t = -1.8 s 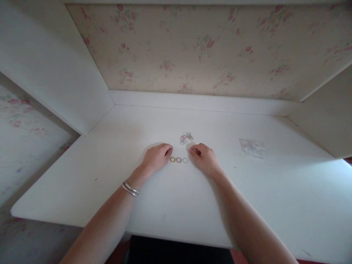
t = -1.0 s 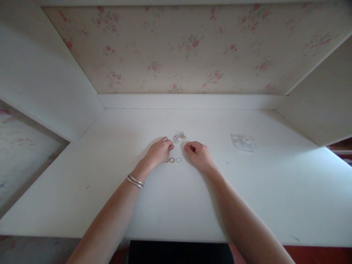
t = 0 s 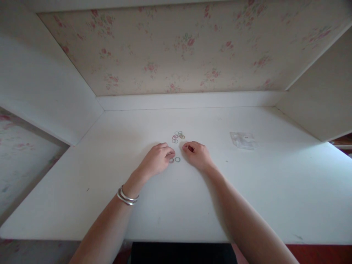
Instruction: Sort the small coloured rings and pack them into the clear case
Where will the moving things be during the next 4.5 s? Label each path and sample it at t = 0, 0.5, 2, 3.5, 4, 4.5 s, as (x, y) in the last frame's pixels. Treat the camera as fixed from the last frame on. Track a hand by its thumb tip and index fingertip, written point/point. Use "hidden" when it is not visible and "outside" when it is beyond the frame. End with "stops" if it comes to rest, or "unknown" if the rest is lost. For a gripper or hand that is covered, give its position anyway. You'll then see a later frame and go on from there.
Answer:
small blue ring: (174, 141) (175, 141) (177, 159) (178, 160) hidden hidden
small pink ring: hidden hidden (178, 145) (179, 144) (174, 148) (172, 160)
left hand: (173, 154)/(175, 157) (160, 147)/(160, 148) (160, 147)/(159, 148) (180, 147)/(181, 147) (174, 147)/(174, 149) (171, 159)/(173, 161)
right hand: (186, 147)/(183, 148) (179, 147)/(177, 142) (180, 160)/(179, 161) (188, 145)/(189, 155) stops

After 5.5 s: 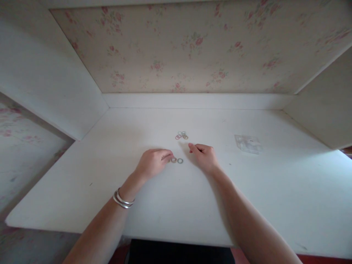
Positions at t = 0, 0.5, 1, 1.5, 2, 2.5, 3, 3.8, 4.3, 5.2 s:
small pink ring: hidden (177, 137) (177, 137) (177, 139) (171, 159) (173, 159) (173, 160) (173, 160) hidden hidden
small blue ring: hidden hidden hidden hidden (174, 142) (174, 142) (175, 141) (179, 142) (179, 160) (180, 160)
left hand: (172, 156)/(173, 157) (162, 150)/(161, 150) stops
right hand: (190, 144)/(190, 154) (189, 145)/(190, 155) (181, 146)/(179, 143) (179, 141)/(178, 143) (175, 159)/(172, 160) (176, 160)/(171, 162) (179, 145)/(176, 143) (182, 143)/(180, 144) (187, 164)/(181, 162) (187, 162)/(182, 161)

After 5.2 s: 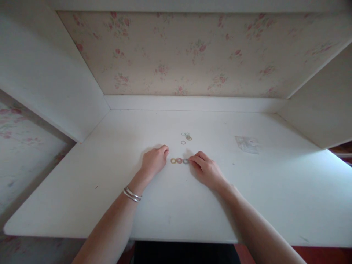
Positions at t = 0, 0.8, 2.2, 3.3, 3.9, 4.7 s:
small purple ring: (183, 142) (184, 143) (188, 162) (185, 161) hidden hidden
small dark blue ring: hidden hidden hidden (190, 137) (189, 136) (187, 160)
left hand: (168, 152)/(166, 153) (183, 145)/(183, 144) (188, 160)/(188, 163) (173, 152)/(173, 153) stops
right hand: (194, 162)/(188, 161) (198, 154)/(194, 155) (198, 154)/(195, 155) (193, 138)/(191, 139) (188, 135)/(190, 137) (191, 160)/(191, 162)

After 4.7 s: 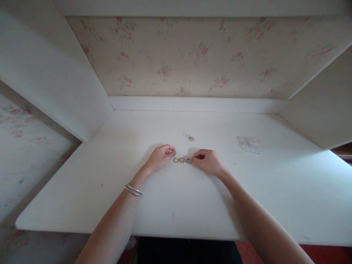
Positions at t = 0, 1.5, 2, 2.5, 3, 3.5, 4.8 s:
small green ring: hidden hidden hidden (189, 137) (187, 136) (190, 134) (196, 161)
left hand: (176, 152)/(177, 154) (177, 152)/(176, 153) (177, 152)/(176, 153) (177, 152)/(177, 153) (175, 153)/(177, 153) (175, 153)/(177, 153) (185, 139)/(184, 136)
right hand: (194, 159)/(193, 162) (191, 162)/(187, 164) (192, 163)/(188, 164) (194, 158)/(191, 159) (189, 137)/(189, 138) (192, 136)/(190, 137) (212, 150)/(208, 150)

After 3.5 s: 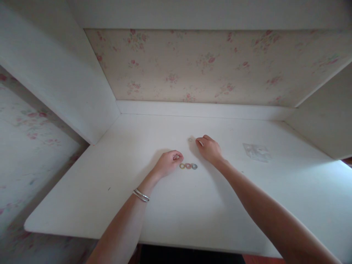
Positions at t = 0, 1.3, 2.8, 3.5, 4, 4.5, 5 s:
small green ring: (196, 140) (202, 167) hidden hidden hidden hidden hidden
small green ring: (190, 139) (191, 141) (202, 166) stops
small pink ring: hidden hidden hidden (200, 144) (198, 144) (200, 141) (188, 166)
left hand: (182, 158)/(183, 159) (191, 145)/(190, 142) (204, 166)/(204, 169) (176, 151)/(175, 152) stops
right hand: (198, 141)/(196, 143) (219, 156)/(214, 156) (218, 158)/(213, 158) (213, 155)/(209, 155) (199, 143)/(197, 146) (202, 143)/(199, 142) (192, 168)/(188, 167)

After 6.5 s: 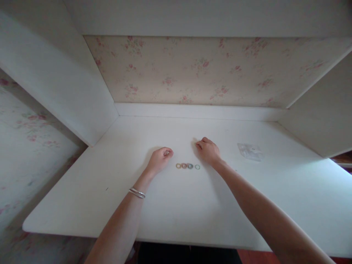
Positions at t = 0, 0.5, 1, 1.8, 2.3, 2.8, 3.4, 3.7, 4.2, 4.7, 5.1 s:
small green ring: (196, 143) (198, 161) (199, 167) stops
small yellow ring: (196, 144) (196, 144) (196, 144) (197, 144) (182, 150) (180, 165) (178, 165) (178, 166) hidden hidden hidden
small yellow ring: hidden (199, 145) (199, 145) (199, 145) (199, 145) (199, 145) (199, 145) (200, 145) (178, 166) stops
left hand: (173, 152)/(173, 153) (173, 152)/(173, 154) (175, 154)/(173, 156) (196, 145)/(195, 145) (182, 151)/(182, 152) (180, 167)/(181, 167) (177, 164)/(177, 165) (173, 161)/(173, 162) (171, 158)/(170, 160) stops
right hand: (198, 145)/(197, 147) (202, 161)/(199, 161) (205, 166)/(200, 166) (215, 155)/(211, 155) (214, 155)/(210, 155) (213, 157)/(209, 157) (202, 149)/(200, 147) (202, 145)/(200, 147) (185, 168)/(181, 170) (188, 165)/(185, 168) (218, 152)/(215, 152)

